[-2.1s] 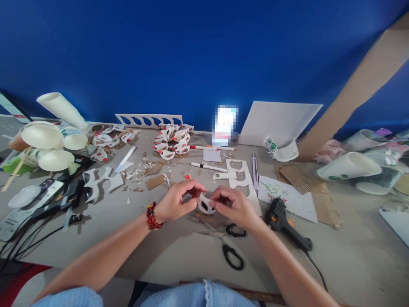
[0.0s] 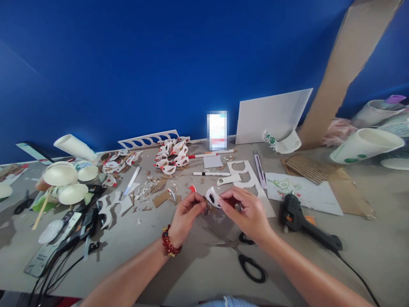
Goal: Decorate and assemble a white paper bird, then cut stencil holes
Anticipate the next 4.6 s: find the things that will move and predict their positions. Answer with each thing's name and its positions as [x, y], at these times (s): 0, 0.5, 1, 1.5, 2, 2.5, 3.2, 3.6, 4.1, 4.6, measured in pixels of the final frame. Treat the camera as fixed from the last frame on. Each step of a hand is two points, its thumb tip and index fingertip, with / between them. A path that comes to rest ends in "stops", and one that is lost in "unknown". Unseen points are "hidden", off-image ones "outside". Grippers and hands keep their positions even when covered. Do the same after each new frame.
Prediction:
left hand: [206, 203]/[204, 206] [214, 210]/[210, 214] [215, 209]/[211, 213] [213, 209]/[210, 213] [213, 209]/[210, 213] [212, 210]/[209, 214] [213, 209]/[210, 214] [202, 201]/[203, 204] [202, 201]/[202, 204] [203, 206]/[199, 190]

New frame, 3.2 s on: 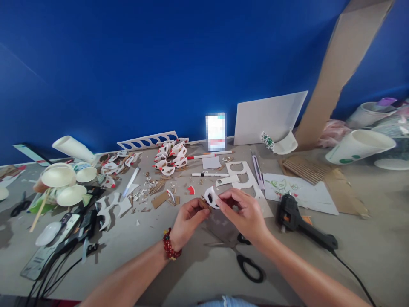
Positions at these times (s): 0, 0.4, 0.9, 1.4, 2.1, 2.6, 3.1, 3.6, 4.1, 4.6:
white paper bird: [212, 199] [211, 199] [211, 199] [211, 200] [203, 213] [205, 221] [200, 224] [207, 209] stops
left hand: [211, 209]/[208, 215] [201, 202]/[201, 204] [201, 202]/[201, 205] [201, 207]/[197, 191] [197, 200]/[200, 204] [202, 201]/[202, 206] [205, 207]/[207, 208] [199, 199]/[203, 202] [204, 205]/[202, 208] [202, 205]/[204, 205]
right hand: [219, 201]/[220, 205] [219, 201]/[221, 206] [219, 201]/[220, 206] [219, 201]/[219, 205] [211, 212]/[213, 218] [215, 210]/[211, 209] [214, 222]/[210, 222] [219, 207]/[219, 210] [219, 200]/[217, 203] [217, 204]/[220, 211]

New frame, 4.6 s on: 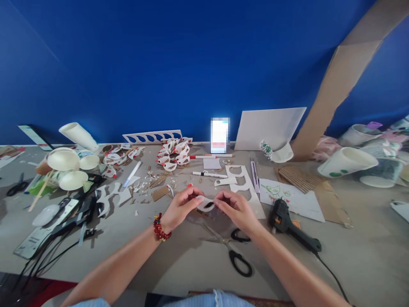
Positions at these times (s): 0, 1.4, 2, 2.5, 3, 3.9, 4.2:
white paper bird: [205, 205] [210, 193] [209, 194] [209, 196] [205, 199] [180, 159] [182, 159]
left hand: [203, 199]/[204, 200] [191, 185]/[202, 194] [193, 184]/[203, 192] [200, 192]/[201, 190] [199, 196]/[201, 197] [179, 158]/[181, 159] [180, 159]/[182, 160]
right hand: [216, 200]/[218, 207] [222, 194]/[223, 200] [222, 193]/[222, 198] [221, 195]/[222, 200] [218, 198]/[216, 198] [220, 195]/[218, 197] [221, 193]/[218, 196]

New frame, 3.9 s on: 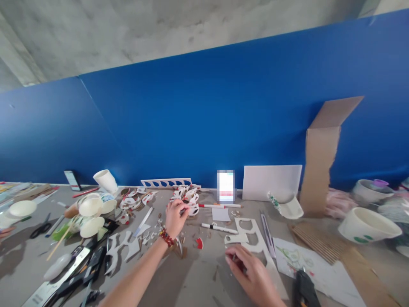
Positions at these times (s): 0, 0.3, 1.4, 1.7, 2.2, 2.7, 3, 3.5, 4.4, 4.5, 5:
white paper bird: [190, 209] [192, 209] [193, 222] [192, 220] [188, 213] [187, 215] [192, 215] stops
white marker with black band: [219, 228] [219, 228] [215, 229] [214, 223] [202, 229] [194, 251] [209, 227] [202, 262] [219, 283] stops
left hand: [188, 208]/[190, 209] [190, 209]/[191, 210] [187, 221]/[189, 221] [187, 218]/[189, 219] [181, 213]/[183, 213] [181, 215]/[182, 215] [186, 215]/[188, 214] [190, 214]/[192, 217] stops
right hand: [230, 258]/[228, 260] [231, 256]/[228, 259] [222, 230]/[218, 229] [221, 227]/[218, 229] [208, 236]/[206, 237] [201, 246]/[201, 247] [214, 230]/[212, 232] [210, 261]/[209, 264] [230, 282]/[225, 286] [230, 282]/[225, 285] [231, 284]/[223, 282]

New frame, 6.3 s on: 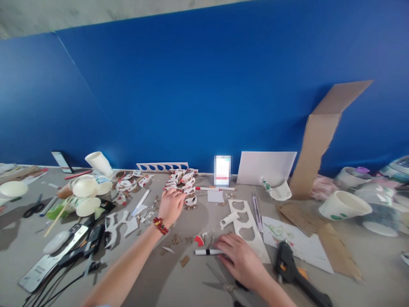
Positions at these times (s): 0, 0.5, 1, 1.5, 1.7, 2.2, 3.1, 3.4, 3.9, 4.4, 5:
white marker with black band: [213, 252] [213, 252] [213, 252] [213, 252] [213, 252] [213, 252] [213, 252] [213, 252] [213, 252] [214, 252] [223, 238]
small red paper piece: [199, 240] [199, 240] [199, 240] [199, 240] [199, 240] [199, 240] [199, 240] [199, 240] [199, 240] [199, 240] [180, 256]
heap of paper and cardboard trimmings: [148, 217] [148, 217] hidden hidden hidden [162, 225] [160, 229] [160, 229] [165, 231] [174, 239] hidden
left hand: [184, 198]/[188, 198] [189, 205]/[191, 206] [178, 200]/[181, 201] [159, 200]/[163, 198] [163, 207]/[164, 204] [155, 210]/[156, 211] [148, 207]/[152, 206] [158, 202]/[163, 201] [169, 211]/[176, 212] [179, 219]/[186, 223] [179, 241]/[187, 248]
right hand: [223, 254]/[215, 251] [222, 254]/[216, 251] [222, 255]/[216, 251] [223, 254]/[215, 249] [223, 253]/[215, 249] [222, 252]/[215, 249] [222, 252]/[216, 250] [222, 252]/[216, 249] [222, 251]/[216, 250] [225, 252]/[219, 250] [230, 244]/[226, 241]

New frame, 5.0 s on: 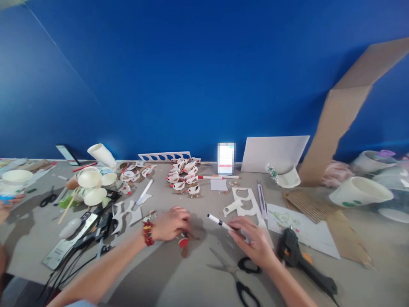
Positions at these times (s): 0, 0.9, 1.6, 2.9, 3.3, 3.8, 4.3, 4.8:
white marker with black band: [225, 226] [218, 228] [216, 235] [216, 199] [217, 194] stops
small red paper piece: [183, 242] [177, 247] [177, 247] [177, 247] [177, 247] [175, 237] [207, 192] [207, 191]
heap of paper and cardboard trimmings: hidden hidden [165, 236] [159, 231] [162, 233] [149, 218] [149, 218] [153, 221]
left hand: [182, 228]/[190, 235] [177, 218]/[185, 224] [184, 215]/[190, 221] [167, 199]/[170, 198] [172, 235]/[172, 233] [179, 239]/[176, 240] [206, 192]/[207, 195] [186, 248]/[198, 231]
right hand: [233, 232]/[228, 229] [227, 233]/[221, 231] [227, 237]/[220, 236] [223, 197]/[221, 200] [210, 214]/[207, 211] [212, 244]/[209, 243] [221, 265]/[215, 258] [231, 256]/[224, 254]

